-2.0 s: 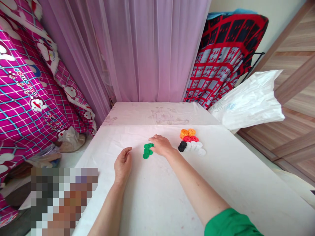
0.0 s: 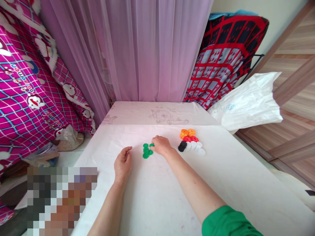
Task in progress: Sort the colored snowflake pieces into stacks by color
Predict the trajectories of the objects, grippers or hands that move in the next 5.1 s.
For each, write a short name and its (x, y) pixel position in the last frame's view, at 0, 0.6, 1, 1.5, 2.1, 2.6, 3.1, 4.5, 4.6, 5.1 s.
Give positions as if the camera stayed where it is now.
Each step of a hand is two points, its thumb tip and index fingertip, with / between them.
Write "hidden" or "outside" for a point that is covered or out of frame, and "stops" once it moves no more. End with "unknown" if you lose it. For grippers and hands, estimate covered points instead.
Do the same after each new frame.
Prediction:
green snowflake piece: (152, 145) (167, 142) (166, 147) hidden hidden hidden hidden hidden hidden hidden
green snowflake piece: (150, 152) (150, 152) (150, 152) (150, 152) (150, 152) (150, 154) (155, 160) stops
left hand: (129, 153)/(131, 148) (129, 153)/(131, 148) (129, 153)/(131, 148) (129, 153)/(131, 148) (124, 151)/(126, 148) (123, 150)/(124, 148) (124, 150)/(126, 147) (128, 151)/(129, 148) (129, 151)/(130, 148) (129, 155)/(131, 150)
right hand: (151, 148)/(153, 145) (168, 145)/(167, 143) (168, 149)/(168, 147) (172, 156)/(166, 156) (157, 164)/(152, 159) (150, 163)/(147, 157) (155, 162)/(154, 159) (156, 164)/(156, 163) stops

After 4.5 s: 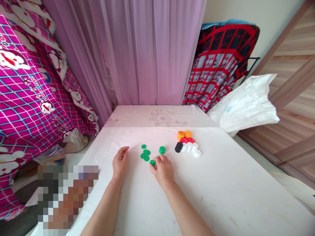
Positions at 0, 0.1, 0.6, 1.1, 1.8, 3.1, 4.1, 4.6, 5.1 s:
green snowflake piece: (153, 163) (152, 162) (152, 162) (151, 161) (149, 165) (158, 162) (162, 148) hidden hidden
left hand: (127, 151)/(128, 148) (128, 152)/(129, 149) (128, 155)/(130, 151) (135, 161)/(137, 157) (146, 167)/(146, 166) (142, 163)/(144, 168) (140, 161)/(143, 166) (133, 157)/(137, 160) (133, 156)/(137, 160)
right hand: (153, 164)/(153, 163) (152, 165)/(153, 163) (153, 164)/(155, 163) (155, 162)/(153, 162) (152, 166)/(152, 165) (158, 164)/(157, 158) (162, 150)/(162, 146) (157, 158)/(154, 158) (145, 161)/(148, 157)

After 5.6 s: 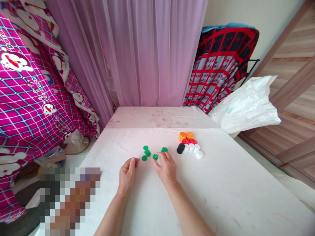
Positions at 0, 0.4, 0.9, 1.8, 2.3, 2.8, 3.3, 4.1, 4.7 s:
green snowflake piece: (155, 157) (165, 149) hidden hidden hidden hidden hidden hidden hidden
green snowflake piece: (147, 152) (147, 152) (148, 152) (164, 149) (165, 149) hidden hidden hidden hidden
green snowflake piece: (149, 154) (149, 154) (149, 154) (149, 154) (149, 154) (149, 154) (149, 154) (149, 157) (163, 149)
left hand: (136, 158)/(139, 161) (136, 158)/(140, 161) (131, 157)/(136, 160) (131, 157)/(136, 160) stops
right hand: (155, 158)/(156, 154) (165, 149)/(167, 148) (151, 156)/(150, 154) (164, 151)/(165, 149) (167, 151)/(168, 148) (171, 156)/(167, 152) (153, 158)/(151, 155) (149, 161)/(150, 157) (163, 155)/(164, 152)

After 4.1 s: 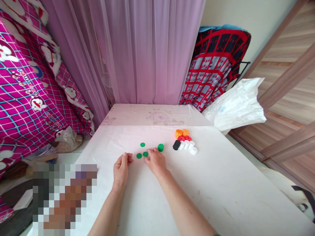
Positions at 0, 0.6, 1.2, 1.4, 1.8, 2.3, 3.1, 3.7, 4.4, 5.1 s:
green snowflake piece: (146, 154) (160, 146) (161, 146) hidden hidden hidden hidden hidden hidden hidden
green snowflake piece: (139, 155) (139, 155) (139, 155) (139, 155) (139, 155) (149, 160) (160, 146) hidden hidden hidden
green snowflake piece: (143, 145) (143, 145) (143, 145) (143, 145) (143, 145) (143, 145) (143, 145) (143, 147) (162, 145) hidden
left hand: (126, 153)/(131, 157) (126, 153)/(132, 156) (126, 153)/(131, 156) (119, 152)/(124, 155) (117, 152)/(123, 154) (118, 152)/(124, 155) stops
right hand: (146, 158)/(147, 154) (160, 152)/(161, 149) (164, 147)/(164, 145) (155, 155)/(153, 154) (139, 158)/(140, 155) (150, 161)/(149, 159) (159, 146)/(157, 143) (143, 148)/(145, 147) (164, 147)/(164, 145) (169, 153)/(166, 150)

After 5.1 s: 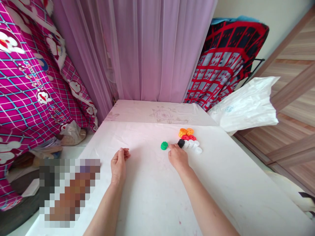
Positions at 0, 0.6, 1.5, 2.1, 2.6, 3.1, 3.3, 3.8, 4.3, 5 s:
left hand: (123, 148)/(128, 151) (122, 148)/(128, 151) (122, 148)/(127, 151) (122, 149)/(127, 151) (128, 140)/(130, 140) (135, 139)/(137, 139) (145, 144)/(146, 143) (160, 152)/(163, 144) (164, 146)/(165, 142) (161, 150)/(162, 146)
right hand: (172, 151)/(169, 148) (162, 149)/(169, 138) (163, 147)/(167, 138) (169, 152)/(172, 144) (136, 171)/(127, 167) (141, 170)/(136, 169) (159, 162)/(156, 158) (170, 155)/(169, 147) (169, 153)/(168, 145) (171, 155)/(170, 145)

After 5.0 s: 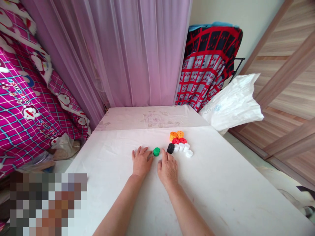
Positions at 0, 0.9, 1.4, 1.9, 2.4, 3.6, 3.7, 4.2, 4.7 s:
stack of green snowflake pieces: (157, 152) (157, 152) (156, 151) (156, 151) hidden (165, 149) stops
right hand: (162, 161)/(161, 151) (161, 165)/(159, 160) (162, 164)/(159, 159) (164, 168)/(161, 162) (173, 164)/(169, 161) stops

